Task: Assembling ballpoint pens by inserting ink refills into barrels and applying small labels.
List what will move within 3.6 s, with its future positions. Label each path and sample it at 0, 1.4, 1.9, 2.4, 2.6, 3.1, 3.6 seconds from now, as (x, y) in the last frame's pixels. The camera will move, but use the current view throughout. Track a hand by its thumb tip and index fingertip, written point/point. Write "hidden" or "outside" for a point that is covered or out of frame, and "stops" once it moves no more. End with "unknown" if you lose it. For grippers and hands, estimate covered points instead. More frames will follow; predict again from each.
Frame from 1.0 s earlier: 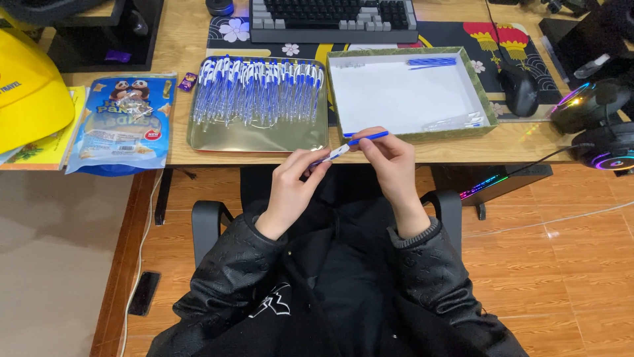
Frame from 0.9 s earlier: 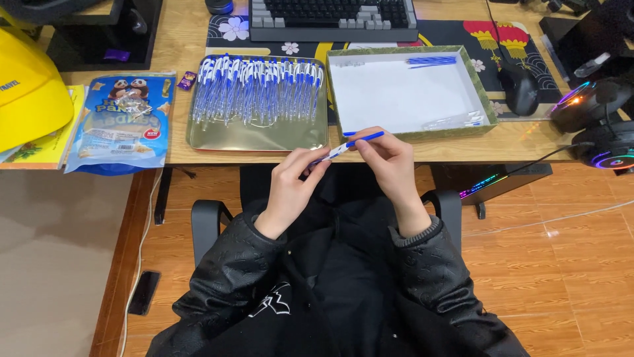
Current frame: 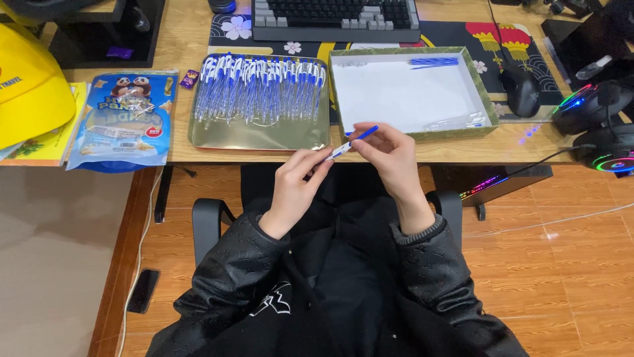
blue and white ballpoint pen: (332, 156) (330, 153) (320, 148) (320, 145) (317, 147) (318, 145) (274, 80)
left hand: (331, 163)/(332, 149) (332, 160)/(334, 143) (315, 151)/(316, 129) (313, 150)/(319, 139) (312, 149)/(316, 132) (310, 151)/(316, 135) (287, 91)/(281, 74)
right hand: (352, 142)/(354, 129) (356, 143)/(351, 134) (351, 152)/(347, 132) (359, 152)/(351, 132) (354, 155)/(347, 134) (357, 155)/(348, 131) (408, 116)/(415, 86)

